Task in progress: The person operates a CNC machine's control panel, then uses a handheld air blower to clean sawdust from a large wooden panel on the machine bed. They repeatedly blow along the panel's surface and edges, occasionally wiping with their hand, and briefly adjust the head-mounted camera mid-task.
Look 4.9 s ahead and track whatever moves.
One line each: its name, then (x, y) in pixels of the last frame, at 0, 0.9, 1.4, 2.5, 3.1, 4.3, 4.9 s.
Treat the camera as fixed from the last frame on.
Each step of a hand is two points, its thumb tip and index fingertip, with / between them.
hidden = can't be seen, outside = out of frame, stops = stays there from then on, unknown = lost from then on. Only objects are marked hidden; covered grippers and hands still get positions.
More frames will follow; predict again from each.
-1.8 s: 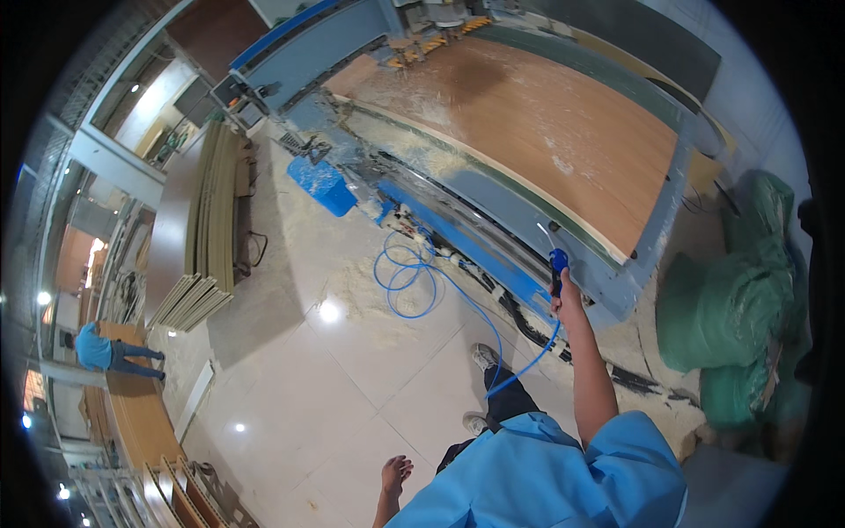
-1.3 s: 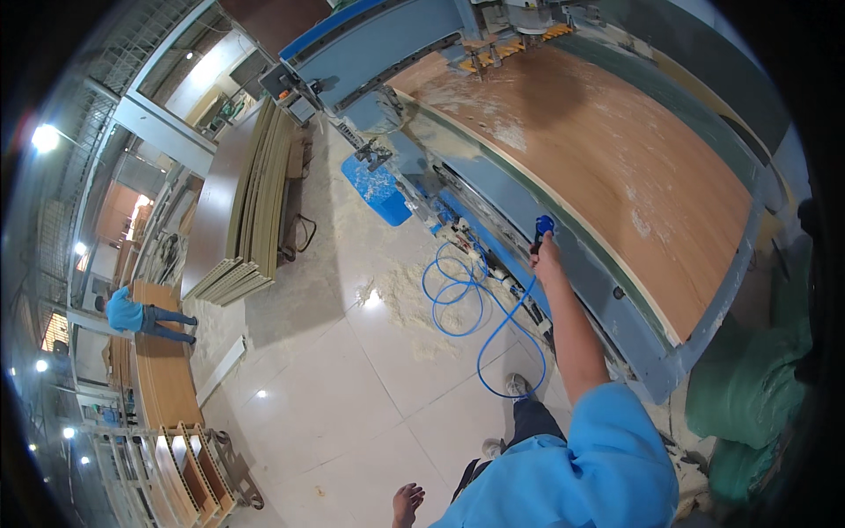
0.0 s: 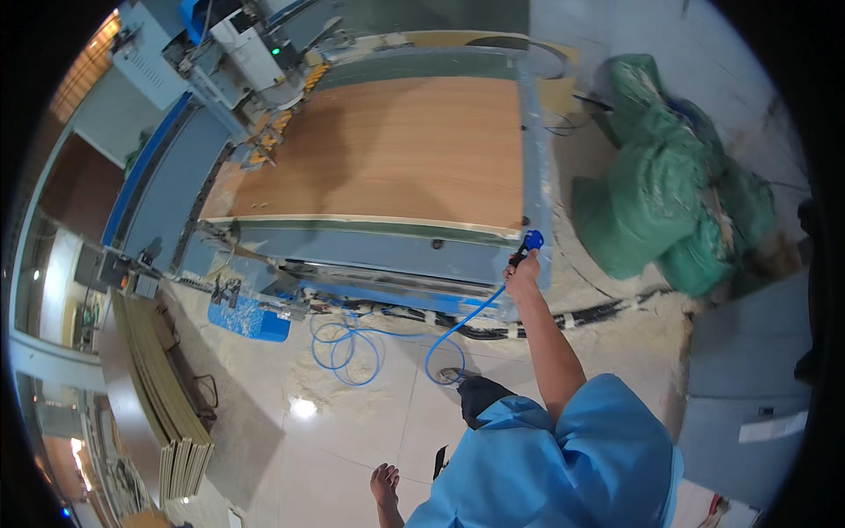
blue air blow gun: (529, 244) (523, 414) (548, 527) outside outside outside (522, 325)
blue air hose: (430, 354) (466, 507) outside outside outside outside outside
left hand: (382, 467)/(386, 464) (427, 522)/(432, 517) outside outside outside outside outside
right hand: (539, 251)/(516, 257) (536, 414)/(522, 432) outside outside outside outside/(409, 524) (522, 365)/(537, 349)

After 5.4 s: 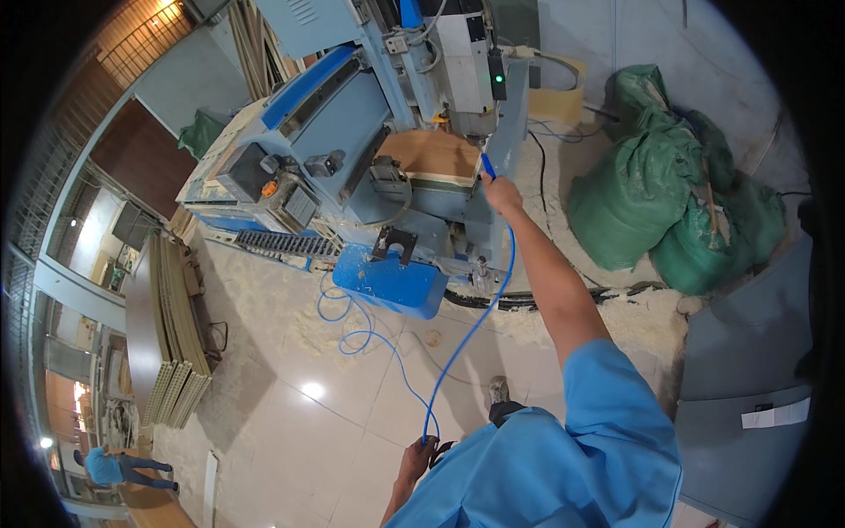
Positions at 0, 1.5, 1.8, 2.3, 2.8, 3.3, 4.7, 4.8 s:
blue air blow gun: (487, 166) (525, 222) (505, 224) (503, 196) (503, 206) (527, 190) (575, 447) (573, 447)
blue air hose: (469, 337) (527, 357) (519, 355) (457, 323) (441, 318) (484, 301) (539, 435) (541, 434)
left hand: (432, 439)/(435, 443) (455, 431)/(452, 437) (453, 431)/(452, 437) (417, 412)/(419, 417) (385, 390)/(388, 395) (434, 382)/(434, 387) (574, 471)/(570, 474) (573, 467)/(569, 470)
right hand: (483, 173)/(493, 189) (529, 220)/(536, 242) (513, 219)/(515, 244) (506, 195)/(497, 216) (506, 205)/(495, 225) (532, 189)/(521, 206) (590, 465)/(584, 471) (602, 468)/(595, 471)

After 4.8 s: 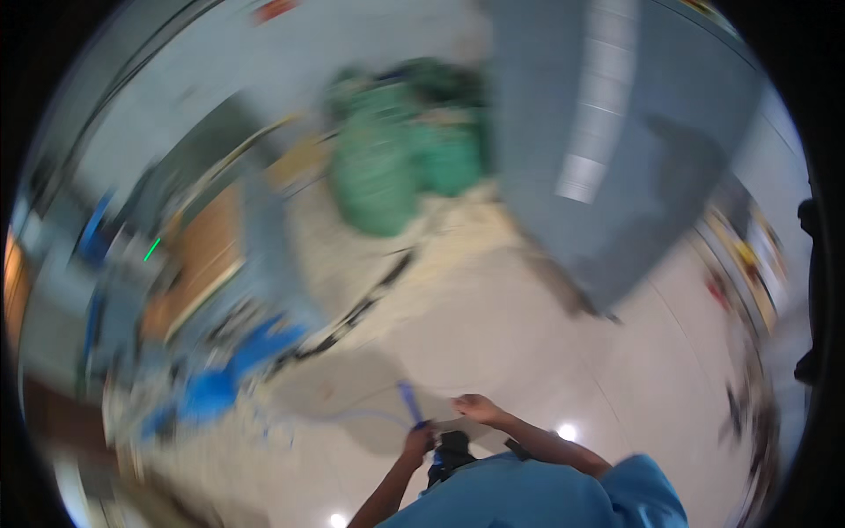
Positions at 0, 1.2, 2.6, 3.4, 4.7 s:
blue air blow gun: (412, 404) (660, 337) (700, 395) (701, 401) (701, 405)
blue air hose: (363, 414) (553, 399) (669, 410) (668, 430) (674, 437)
black computer mouse: hidden (782, 215) (756, 210) hidden (766, 212)
left hand: (431, 420)/(433, 425) (665, 346)/(659, 350) (708, 402)/(707, 410) (709, 408)/(707, 418) (710, 412)/(706, 423)
right hand: (450, 402)/(458, 408) (788, 239)/(797, 224) (759, 216)/(757, 204) unknown

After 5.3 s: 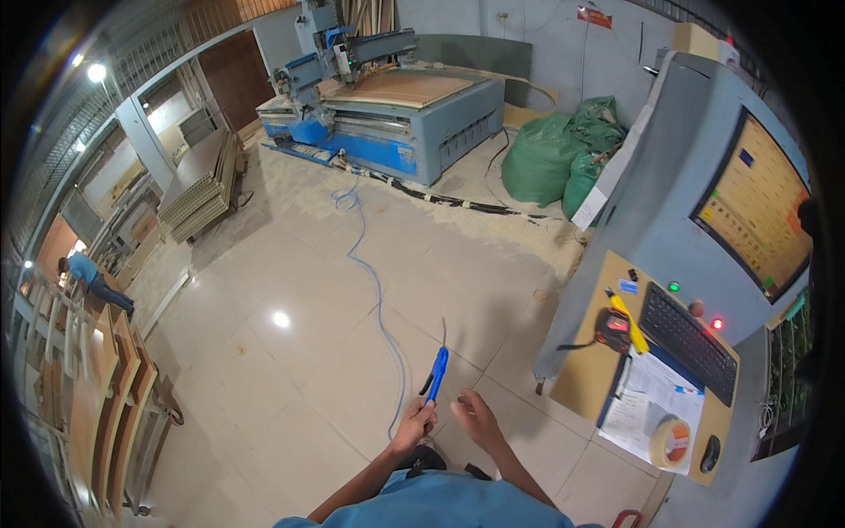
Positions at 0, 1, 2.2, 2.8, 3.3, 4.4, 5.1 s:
blue air blow gun: (437, 374) (426, 153) (432, 106) (435, 97) (465, 92) (457, 110) (436, 119)
blue air hose: (383, 330) (393, 236) (400, 132) (415, 113) (438, 113) (436, 116) (424, 122)
left hand: (430, 402)/(435, 408) (346, 301)/(343, 309) (369, 144)/(366, 150) (389, 113)/(388, 116) (415, 109)/(414, 109) stops
right hand: (455, 404)/(462, 391) (425, 160)/(422, 167) (430, 110)/(436, 109) (434, 100)/(439, 100) (465, 93)/(463, 98) (460, 110)/(455, 114) (440, 119)/(435, 123)

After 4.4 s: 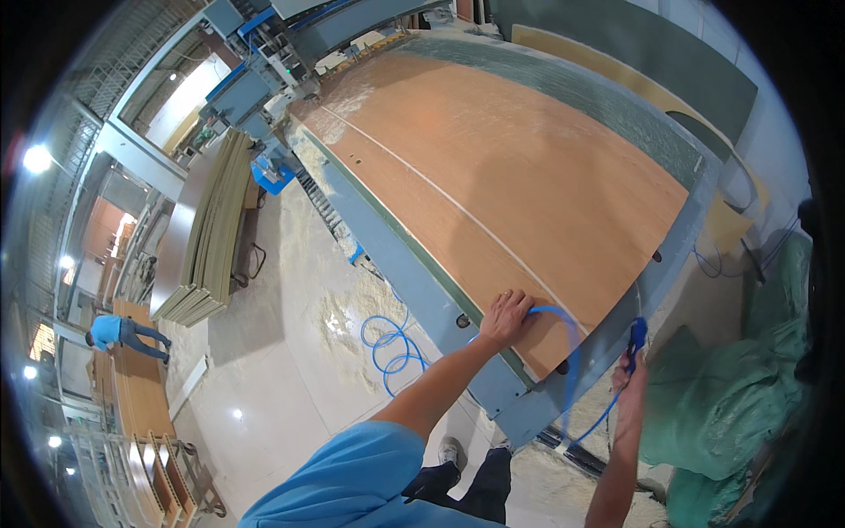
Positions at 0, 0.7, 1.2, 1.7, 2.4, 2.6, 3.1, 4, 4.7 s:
blue air blow gun: (636, 338) (566, 416) (553, 411) (557, 412) (688, 239) (677, 226) (668, 269) (632, 331) (606, 362)
blue air hose: (574, 376) (530, 417) (498, 434) (529, 420) (606, 297) (595, 296) (598, 327) (589, 364) (574, 377)
left hand: (533, 319)/(532, 306) (526, 332)/(539, 312) (517, 319)/(531, 303) (525, 314)/(534, 295) (513, 303)/(522, 282) (513, 306)/(523, 285) (519, 307)/(529, 281) stops
right hand: (643, 348)/(627, 357) (574, 431)/(553, 441) (557, 430)/(539, 441) (570, 425)/(553, 443) (691, 244)/(679, 251) (681, 233)/(672, 239) (674, 277)/(664, 287) (638, 343)/(626, 355) (615, 376)/(600, 391)

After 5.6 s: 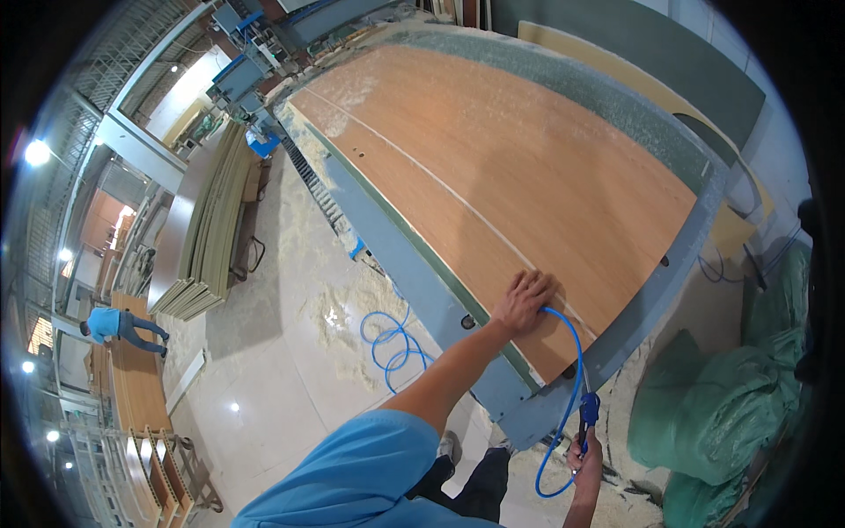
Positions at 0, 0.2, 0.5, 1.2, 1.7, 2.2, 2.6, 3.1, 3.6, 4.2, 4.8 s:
blue air blow gun: (588, 413) (587, 420) (579, 421) (700, 240) (674, 279) (582, 392) (490, 473) (360, 480) (289, 429) (295, 264) (312, 213)
blue air hose: (568, 409) (568, 416) (553, 418) (621, 348) (593, 435) (465, 510) outside outside (268, 493) (163, 349) (177, 280)
left hand: (545, 310)/(557, 283) (545, 308)/(556, 283) (541, 302)/(547, 286) (522, 351)/(529, 330) (525, 352)/(536, 330) (370, 485)/(375, 478) (329, 514)/(328, 509) outside (229, 480)/(232, 474) (101, 371)/(101, 372) (119, 305)/(117, 302)
right hand: (595, 428)/(578, 440) (593, 432)/(576, 447) (583, 439)/(568, 455) (701, 246)/(689, 250) (673, 286)/(662, 298) (586, 402)/(568, 415) (497, 482)/(484, 497) (360, 494)/(373, 499) (291, 434)/(294, 443) (300, 265)/(289, 274) (316, 213)/(308, 226)

